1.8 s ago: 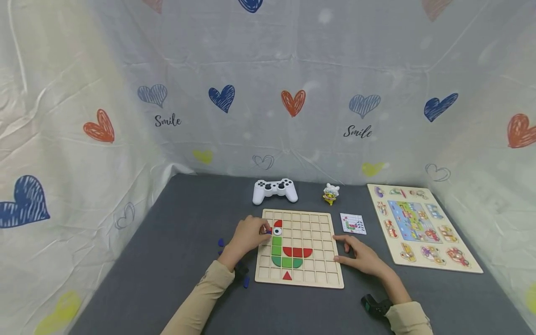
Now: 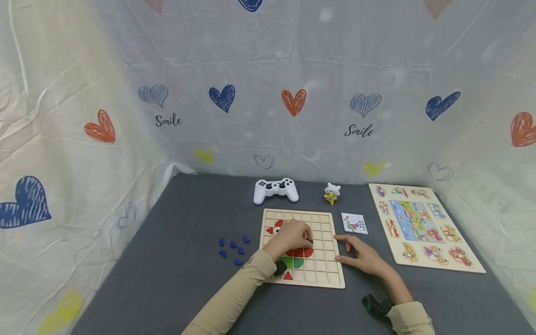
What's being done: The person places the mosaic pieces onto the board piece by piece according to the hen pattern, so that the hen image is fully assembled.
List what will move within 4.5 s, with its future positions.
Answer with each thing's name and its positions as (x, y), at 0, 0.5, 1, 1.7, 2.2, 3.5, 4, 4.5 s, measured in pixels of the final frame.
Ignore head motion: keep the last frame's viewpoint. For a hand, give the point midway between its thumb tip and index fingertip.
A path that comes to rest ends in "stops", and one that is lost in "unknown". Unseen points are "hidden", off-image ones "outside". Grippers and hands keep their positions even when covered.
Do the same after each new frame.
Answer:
blue mosaic piece: (222, 242) (222, 242) (222, 242) hidden hidden (226, 239) (245, 236) (265, 237)
left hand: (310, 244) (309, 245) (295, 241) (258, 240) (234, 238) (224, 241) (243, 240) (265, 240)

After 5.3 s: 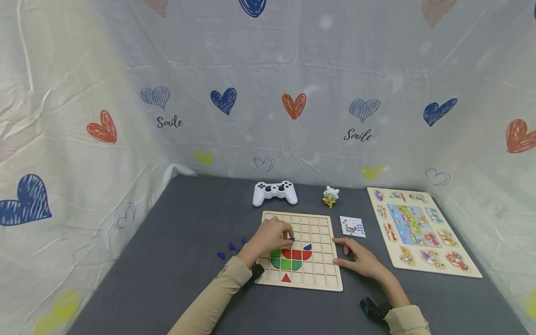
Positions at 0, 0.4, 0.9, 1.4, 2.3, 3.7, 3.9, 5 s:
blue mosaic piece: (291, 239) (303, 237) (311, 234) (317, 235) stops
left hand: (291, 242) (302, 241) (310, 238) (316, 238) (313, 238) (253, 248) (240, 250) (221, 256)

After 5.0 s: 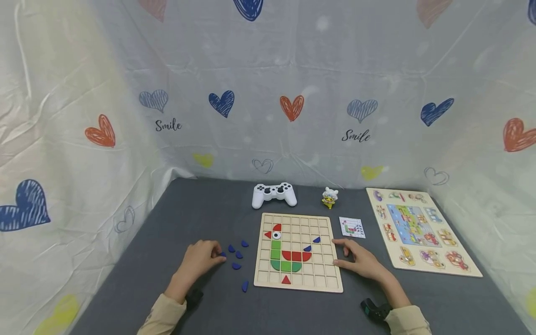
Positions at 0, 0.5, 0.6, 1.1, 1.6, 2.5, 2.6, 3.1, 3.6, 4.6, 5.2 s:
blue mosaic piece: (223, 255) (224, 253) (227, 251) (248, 247) (269, 248) (297, 244) (301, 244) (314, 245) (320, 246) stops
left hand: (221, 258) (223, 256) (226, 254) (246, 251) (267, 251) (296, 247) (299, 247) (312, 249) (315, 249) (314, 250) (287, 249)

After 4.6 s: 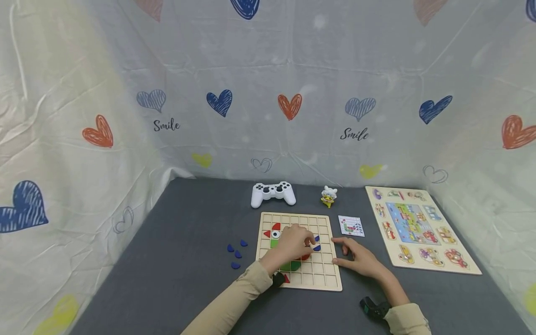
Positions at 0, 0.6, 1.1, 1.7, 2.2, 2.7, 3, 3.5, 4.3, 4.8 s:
blue mosaic piece: (230, 248) (230, 248) (230, 248) (230, 248) (228, 247) (236, 248) (244, 247) (263, 249) (290, 253) (304, 254)
left hand: (313, 249) (286, 248) (256, 247) (232, 251) (227, 250) (234, 250) (244, 249) (263, 251) (291, 255) (305, 257)

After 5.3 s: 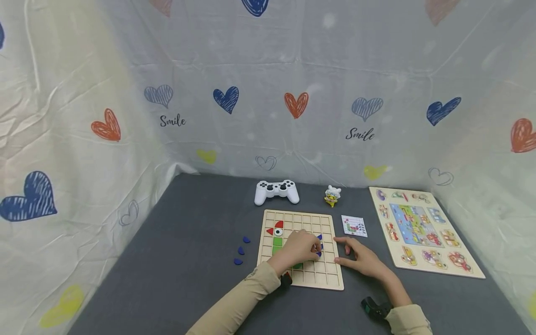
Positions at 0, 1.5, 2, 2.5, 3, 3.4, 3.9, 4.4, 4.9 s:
blue mosaic piece: (246, 239) (246, 239) (246, 239) (246, 239) (246, 239) (248, 239) (264, 239) (285, 241) (303, 241)
left hand: (318, 256) (307, 253) (283, 246) (258, 242) (248, 241) (248, 241) (264, 240) (285, 243) (302, 243)

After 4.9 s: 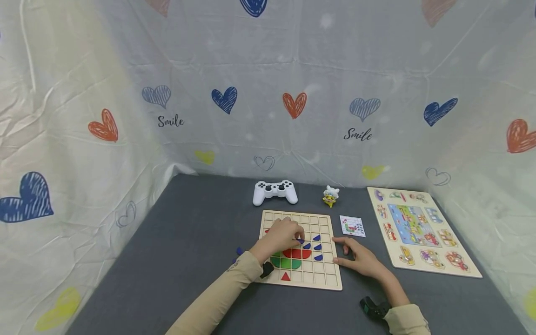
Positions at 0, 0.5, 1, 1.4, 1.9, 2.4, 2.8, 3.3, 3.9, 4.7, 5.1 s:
blue mosaic piece: (301, 241) (314, 238) (324, 237) stops
blue mosaic piece: (240, 251) (240, 251) (240, 251) (240, 251) (240, 251) (240, 251) (240, 251) hidden hidden (241, 250) (257, 248)
left hand: (300, 243) (313, 241) (323, 238) (325, 239) (323, 241) (312, 241) (294, 242) (268, 245) (242, 254) (239, 254) (255, 250)

